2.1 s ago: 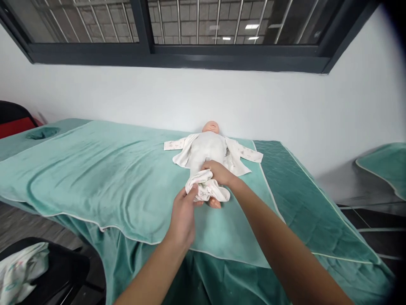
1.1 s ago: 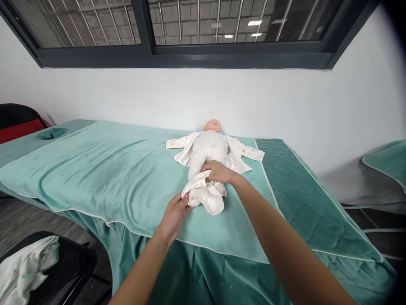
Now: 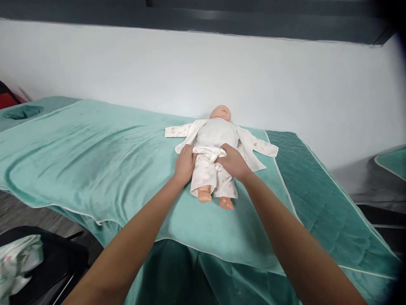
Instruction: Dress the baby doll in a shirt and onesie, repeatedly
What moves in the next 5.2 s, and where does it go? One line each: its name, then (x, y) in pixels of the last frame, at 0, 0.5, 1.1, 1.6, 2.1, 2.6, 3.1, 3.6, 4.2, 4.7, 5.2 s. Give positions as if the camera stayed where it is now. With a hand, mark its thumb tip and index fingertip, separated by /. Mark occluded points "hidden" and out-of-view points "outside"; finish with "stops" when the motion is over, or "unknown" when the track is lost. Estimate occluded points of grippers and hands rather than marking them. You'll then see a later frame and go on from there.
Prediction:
left hand: (196, 152)/(197, 153) (189, 146)/(192, 156) (201, 159)/(199, 157) (199, 156)/(196, 157) (200, 158)/(197, 158) (204, 138)/(198, 139) (199, 137)/(195, 140) (200, 142)/(196, 146) (199, 140)/(194, 141) (201, 140)/(199, 140) (198, 142)/(200, 137)
right hand: (216, 158)/(218, 155) (234, 151)/(231, 155) (222, 166)/(224, 163) (232, 156)/(233, 165) (228, 164)/(232, 168) (228, 148)/(232, 154) (231, 133)/(233, 142) (233, 144)/(235, 146) (233, 147)/(234, 148) (228, 150)/(232, 145) (227, 144)/(233, 142)

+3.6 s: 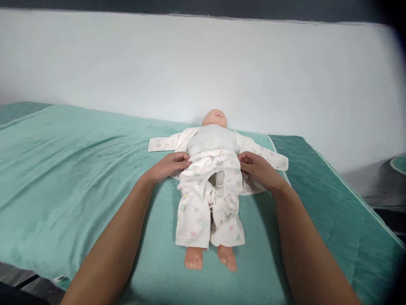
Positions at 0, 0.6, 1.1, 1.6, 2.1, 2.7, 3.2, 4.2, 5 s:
left hand: (192, 162)/(187, 166) (191, 159)/(185, 160) (193, 158)/(191, 157) (191, 161)/(193, 154) (194, 158)/(199, 151) (191, 155)/(194, 151) (196, 158)/(196, 150) (196, 144)/(192, 146) (197, 141)/(193, 146)
right hand: (236, 163)/(237, 163) (235, 163)/(237, 164) (229, 168)/(233, 161) (228, 162)/(234, 158) (230, 163)/(236, 154) (237, 156)/(238, 153) (228, 161)/(233, 154) (223, 148)/(227, 149) (228, 140)/(232, 142)

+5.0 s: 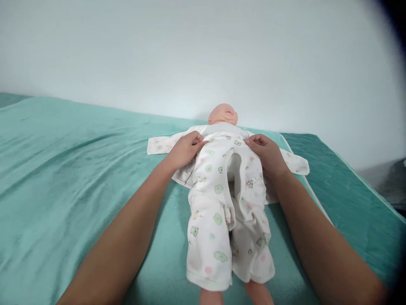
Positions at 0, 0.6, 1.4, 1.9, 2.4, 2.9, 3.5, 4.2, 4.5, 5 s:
left hand: (208, 141)/(202, 147) (200, 149)/(198, 150) (203, 160)/(203, 159) (194, 151)/(191, 152) (209, 159)/(213, 153) (212, 147)/(215, 148) (214, 155)/(215, 150) unknown
right hand: (245, 140)/(249, 142) (251, 160)/(249, 150) (252, 151)/(247, 156) (254, 156)/(253, 155) (244, 161)/(238, 156) (246, 154)/(238, 147) (242, 160)/(237, 153) (243, 152)/(237, 146) (243, 151)/(237, 146) (248, 148)/(244, 144)

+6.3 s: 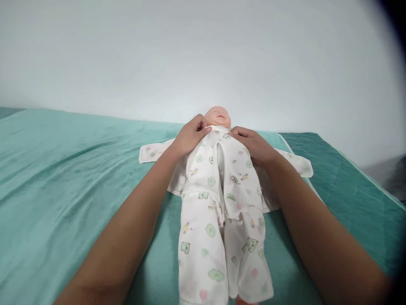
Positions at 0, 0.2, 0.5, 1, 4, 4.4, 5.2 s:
white printed baby pants: (221, 211) (224, 209) (226, 208) (221, 201) hidden (224, 189) (228, 215)
baby doll: (219, 166) (219, 166) (219, 166) (219, 166) hidden (224, 167) (228, 188)
left hand: (211, 129)/(206, 130) (210, 127)/(205, 128) (210, 128)/(210, 126) (199, 145)/(205, 136) unknown
right hand: (229, 134)/(237, 142) (228, 127)/(237, 136) (226, 126)/(234, 131) (243, 145)/(235, 137) unknown

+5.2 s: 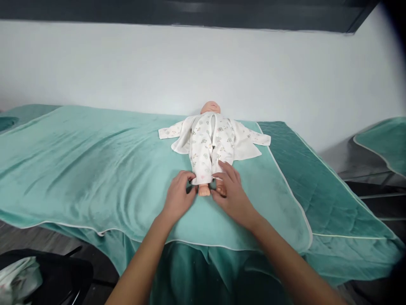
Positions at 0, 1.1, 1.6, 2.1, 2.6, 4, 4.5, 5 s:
white printed baby pants: (211, 150) (213, 146) (213, 153) (212, 159) (212, 158) (209, 164) stops
left hand: (195, 186)/(197, 180) (215, 179)/(220, 176) (220, 189)/(226, 188) (187, 160)/(189, 151) (202, 155)/(203, 144) (173, 153)/(177, 151) (168, 142)/(167, 146) (175, 145)/(173, 147)
right hand: (216, 189)/(213, 178) (230, 180)/(228, 180) (243, 188)/(243, 190) (239, 167)/(231, 158) (221, 162)/(216, 156) (245, 167)/(237, 164) (250, 151)/(256, 154) (239, 136)/(237, 134)

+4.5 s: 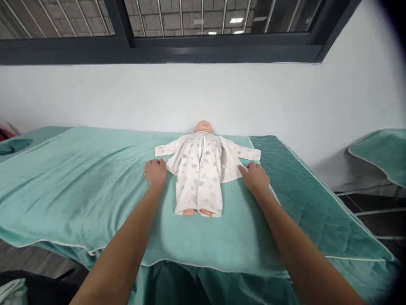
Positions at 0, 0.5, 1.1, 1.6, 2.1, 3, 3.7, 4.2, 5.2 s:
left hand: (163, 160)/(162, 163) (169, 163)/(168, 164) (162, 158)/(163, 162) (199, 166)/(203, 167) (182, 149)/(186, 149) (198, 132)/(198, 133) (199, 130)/(200, 131) (200, 132)/(201, 133) (200, 134)/(203, 133)
right hand: (240, 167)/(247, 169) (226, 154)/(225, 152) (220, 165)/(218, 166) (233, 158)/(232, 160) (224, 155)/(222, 157) (208, 125)/(211, 131) (202, 130)/(202, 132) (201, 135)/(202, 134) (204, 133)/(204, 136)

